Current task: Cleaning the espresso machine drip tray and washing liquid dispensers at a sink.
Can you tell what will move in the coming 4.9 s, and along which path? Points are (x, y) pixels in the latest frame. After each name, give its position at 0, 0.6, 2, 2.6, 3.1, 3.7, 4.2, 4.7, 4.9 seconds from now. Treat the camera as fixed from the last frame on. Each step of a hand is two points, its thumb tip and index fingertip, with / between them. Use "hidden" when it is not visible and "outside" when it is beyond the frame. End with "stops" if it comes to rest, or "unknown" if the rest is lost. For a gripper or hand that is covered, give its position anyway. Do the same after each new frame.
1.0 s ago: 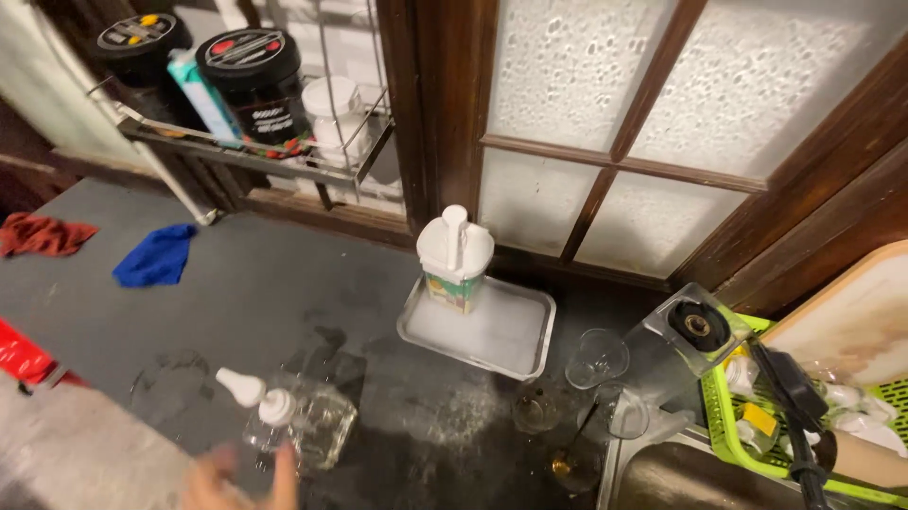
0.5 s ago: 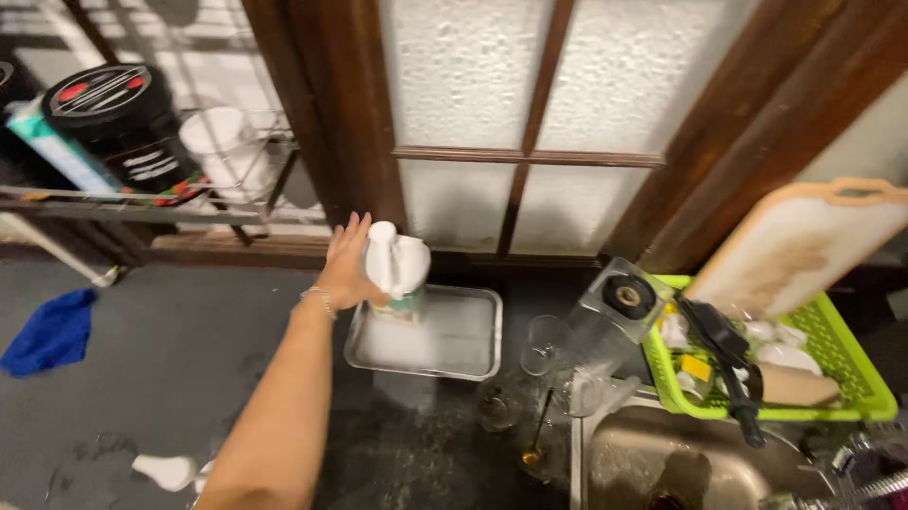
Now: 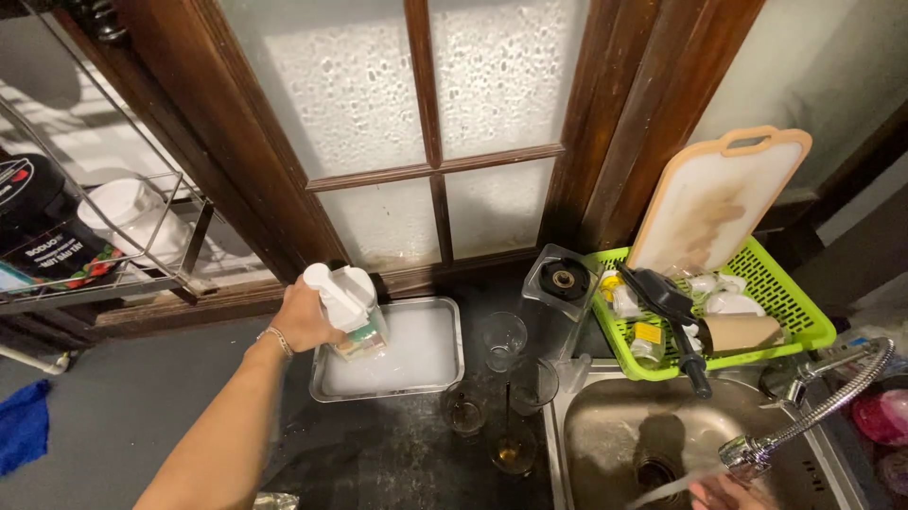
white-topped pump dispenser with green label: (350, 312) (435, 297) (704, 488) (710, 467) (713, 475) (674, 459) (654, 461) (649, 467) (627, 467)
left hand: (347, 344)/(334, 283) (386, 325)/(377, 246) outside/(661, 445) (735, 488)/(670, 438) (688, 470)/(669, 450) (674, 439)/(639, 421) (648, 441)/(613, 431) (664, 459)/(625, 433) (605, 447)/(571, 444)
right hand: (721, 476)/(711, 471) (722, 490)/(715, 468) (692, 446)/(671, 455) (724, 444)/(711, 452) (726, 459)/(716, 470) (678, 464)/(650, 469) (687, 459)/(667, 454) (689, 433)/(670, 430) (685, 442)/(664, 428)

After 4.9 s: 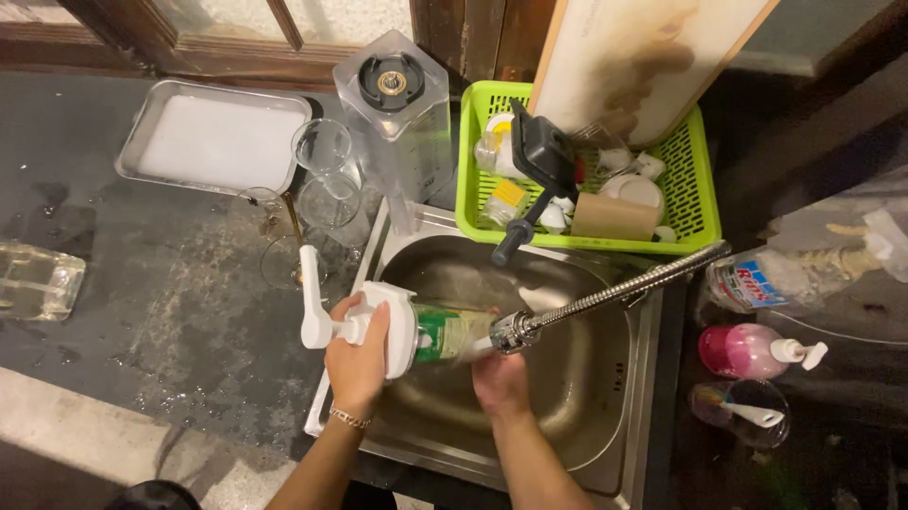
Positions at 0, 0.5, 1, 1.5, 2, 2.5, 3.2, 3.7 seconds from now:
white-topped pump dispenser with green label: (407, 333) (430, 365) (433, 330) (443, 329) (467, 351) (188, 387) (46, 317) (46, 317)
left hand: (381, 309)/(360, 301) (429, 378)/(426, 321) (441, 310)/(392, 287) (458, 339)/(406, 285) (446, 353)/(419, 316) (185, 382)/(152, 342) (193, 427)/(197, 398) (518, 370)/(515, 348)
right hand: (506, 326)/(493, 310) (489, 312)/(474, 325) (506, 337)/(496, 331) (490, 328)/(471, 329) (496, 363)/(484, 339) (521, 309)/(513, 328) (560, 374)/(546, 358) (608, 351)/(590, 346)

